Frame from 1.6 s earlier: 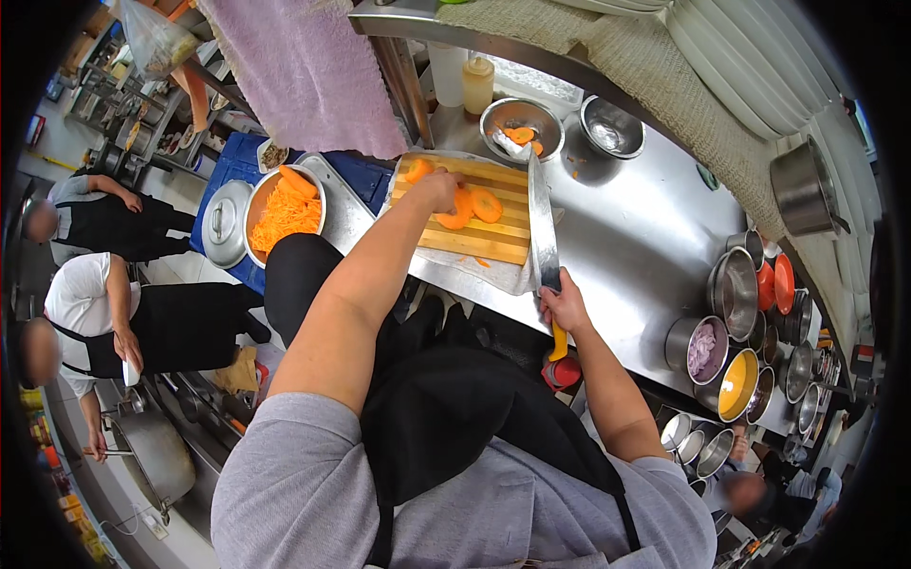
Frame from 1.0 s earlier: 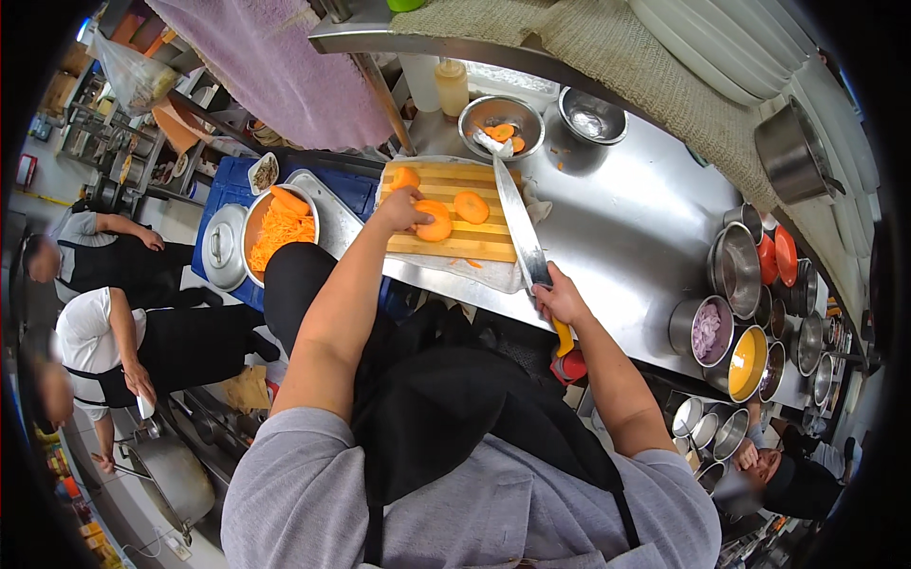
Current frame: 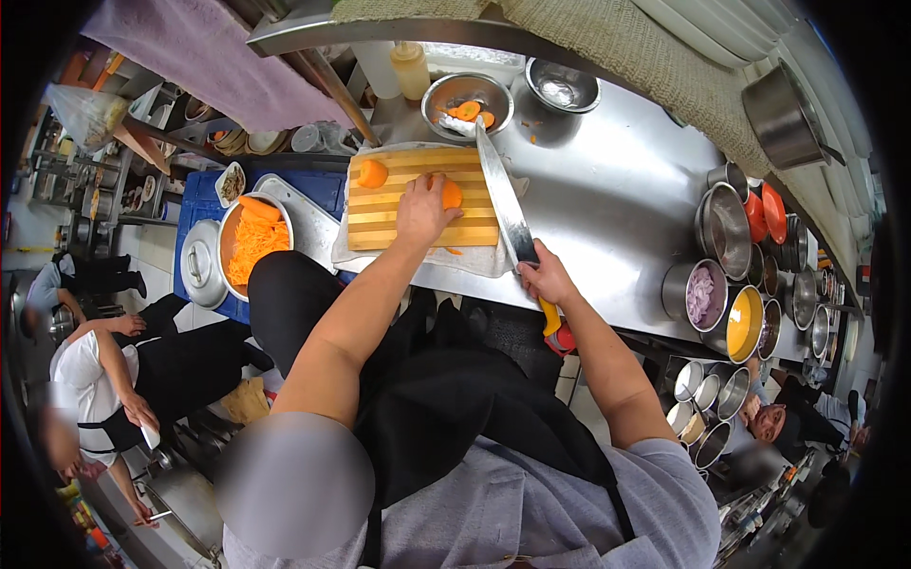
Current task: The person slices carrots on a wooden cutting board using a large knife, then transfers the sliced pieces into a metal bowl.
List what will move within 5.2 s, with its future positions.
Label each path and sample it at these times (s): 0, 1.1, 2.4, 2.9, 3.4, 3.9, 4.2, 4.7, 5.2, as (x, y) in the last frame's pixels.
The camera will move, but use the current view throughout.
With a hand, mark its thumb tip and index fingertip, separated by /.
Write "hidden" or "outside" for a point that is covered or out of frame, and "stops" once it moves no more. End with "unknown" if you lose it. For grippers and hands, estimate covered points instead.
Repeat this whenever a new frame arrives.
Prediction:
large knife with yellow handle: (515, 230) (518, 231) (520, 241) (480, 193) (480, 196) (479, 196) (474, 193) (471, 195) (467, 197)
left hand: (455, 212)/(439, 176) (453, 216)/(458, 186) (413, 198)/(429, 181) (433, 207)/(448, 195) (433, 209)/(447, 195) (433, 206)/(449, 194) (432, 205)/(449, 192) (432, 207)/(449, 194) (428, 211)/(440, 198)
right hand: (518, 266)/(525, 255) (520, 267)/(524, 254) (544, 274)/(544, 262) (517, 218)/(513, 207) (519, 227)/(512, 216) (512, 223)/(506, 211) (510, 223)/(503, 211) stops

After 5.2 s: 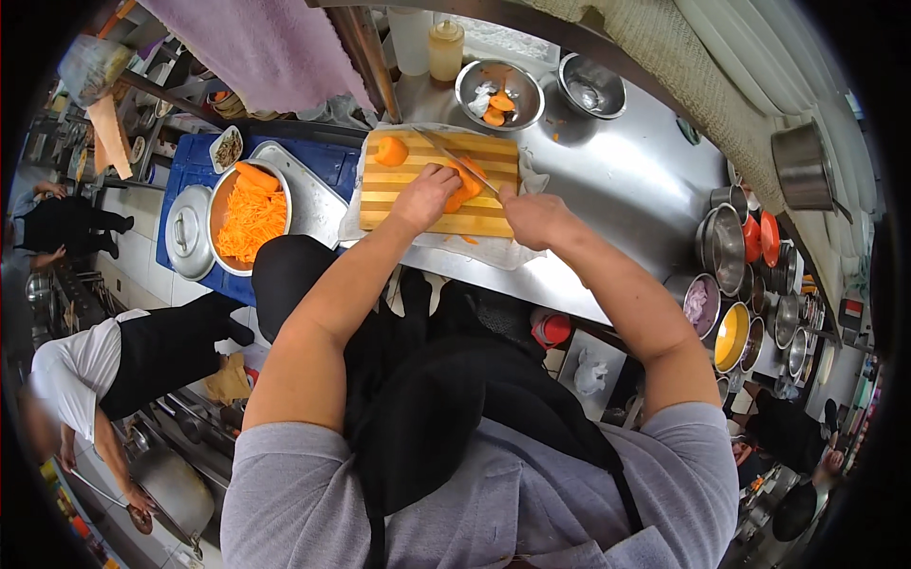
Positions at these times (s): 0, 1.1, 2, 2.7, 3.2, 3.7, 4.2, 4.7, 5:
large knife with yellow handle: (488, 185) (494, 207) (487, 194) (479, 199) (479, 201) (476, 205) stops
right hand: (525, 221)/(517, 204) (522, 233)/(513, 213) (513, 219)/(504, 202) (507, 227)/(501, 210) (504, 231)/(498, 210) (503, 234)/(497, 213) stops

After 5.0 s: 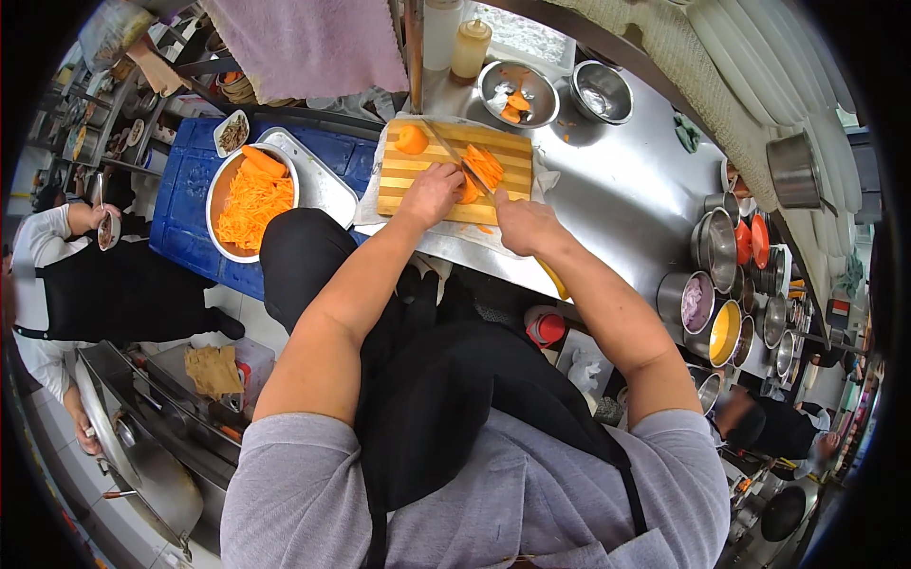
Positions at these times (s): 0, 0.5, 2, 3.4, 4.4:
large knife with yellow handle: (491, 199) (487, 199) (485, 202) (509, 207) (511, 203)
left hand: (457, 196)/(460, 184) (462, 194)/(465, 182) (463, 199)/(466, 185) (472, 204)/(457, 181) (476, 192)/(475, 177)
right hand: (513, 228)/(508, 210) (507, 231)/(505, 214) (512, 238)/(509, 221) (535, 232)/(531, 217) (539, 242)/(535, 224)

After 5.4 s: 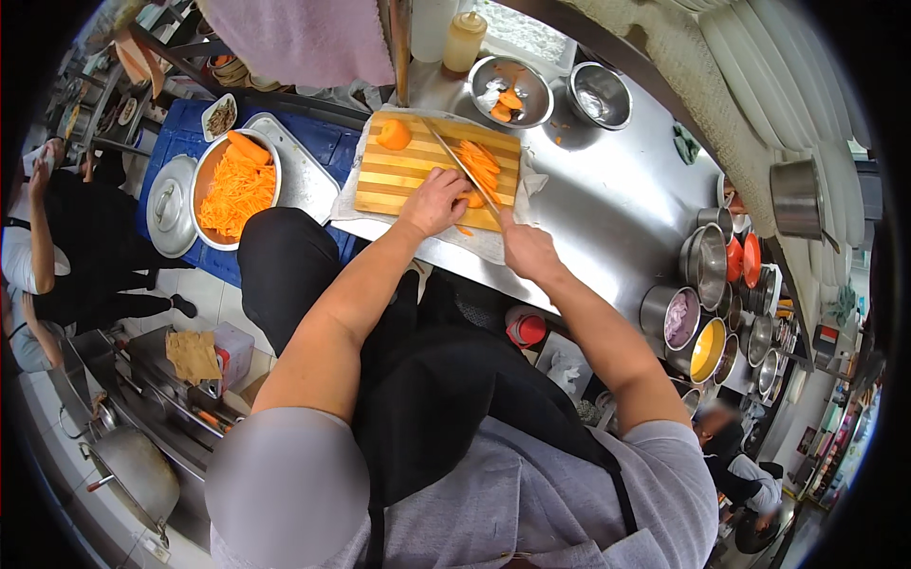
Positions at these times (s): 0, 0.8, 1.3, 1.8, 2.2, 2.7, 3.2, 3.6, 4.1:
large knife with yellow handle: (488, 201) (480, 206) (478, 206) (479, 208) (477, 208) (478, 208) (472, 212) stops
left hand: (461, 205)/(464, 191) (456, 203)/(461, 191) (454, 199)/(458, 191) (453, 202)/(458, 192) (452, 201)/(455, 191) (450, 198)/(452, 192) (449, 199)/(451, 194) (445, 198)/(450, 194) (439, 197)/(441, 195)
right hand: (513, 242)/(509, 221) (502, 240)/(499, 223) (497, 244)/(495, 222) (501, 243)/(497, 220) (497, 239)/(495, 218) (497, 238)/(495, 218) (493, 241)/(491, 220) stops

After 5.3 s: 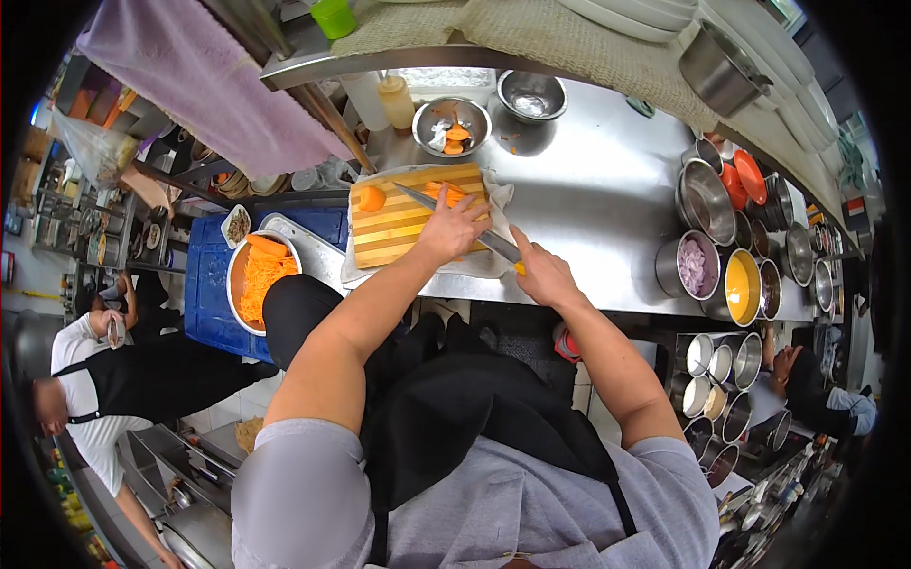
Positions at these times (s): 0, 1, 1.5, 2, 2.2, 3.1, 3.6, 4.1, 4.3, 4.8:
large knife with yellow handle: (494, 242) (524, 330) (487, 291) (496, 258) (414, 269) (497, 268) (513, 270) (492, 281) (493, 284) (485, 293)
stack of carrot slices: (450, 198) (453, 217) (444, 199) (432, 172) (331, 214) hidden hidden hidden hidden hidden
small bunch of thin carrot strips: hidden hidden hidden (422, 232) (422, 232) (422, 232) (437, 224) (441, 213) (444, 214) (440, 199)
left hand: (473, 235)/(484, 223) (442, 243)/(470, 210) (455, 210)/(450, 193) (437, 187)/(429, 167) (341, 216)/(327, 205) (350, 236)/(340, 220) (444, 238)/(433, 218) (441, 214)/(438, 204) (446, 211)/(438, 198) (451, 210)/(449, 189)
right hand: (526, 274)/(517, 228) (539, 359)/(533, 360) (498, 310)/(488, 308) (512, 283)/(501, 280) (423, 275)/(415, 278) (517, 302)/(509, 298) (524, 293)/(518, 276) (505, 303)/(497, 288) (506, 308)/(497, 293) (495, 315)/(487, 301)

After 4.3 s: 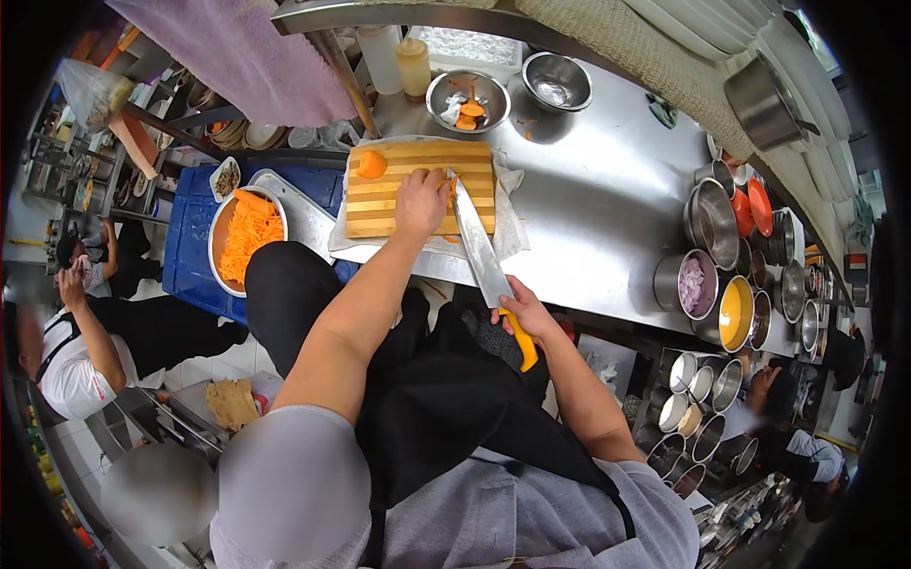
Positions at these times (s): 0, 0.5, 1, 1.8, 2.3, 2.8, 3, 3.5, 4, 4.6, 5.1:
large knife with yellow handle: (488, 272) (479, 280) (388, 274) (487, 266) (479, 253) (477, 260) (476, 263) (463, 233) stops
carrot chunk: (372, 165) (372, 165) (372, 165) (374, 169) (400, 207) (417, 202) stops
left hand: (448, 189)/(442, 173) (453, 188)/(454, 165) (303, 201)/(302, 178) (374, 183)/(376, 157) (402, 218)/(403, 193) (415, 194)/(414, 194) (415, 202)/(413, 198) stops
right hand: (498, 298)/(490, 281) (486, 304)/(479, 288) (403, 284)/(389, 271) (502, 298)/(500, 274) (493, 275)/(490, 255) (505, 290)/(496, 268) (506, 295)/(497, 273) (503, 269)/(496, 253) (488, 253)/(479, 240) (495, 261)/(485, 244) (495, 263)/(487, 247)

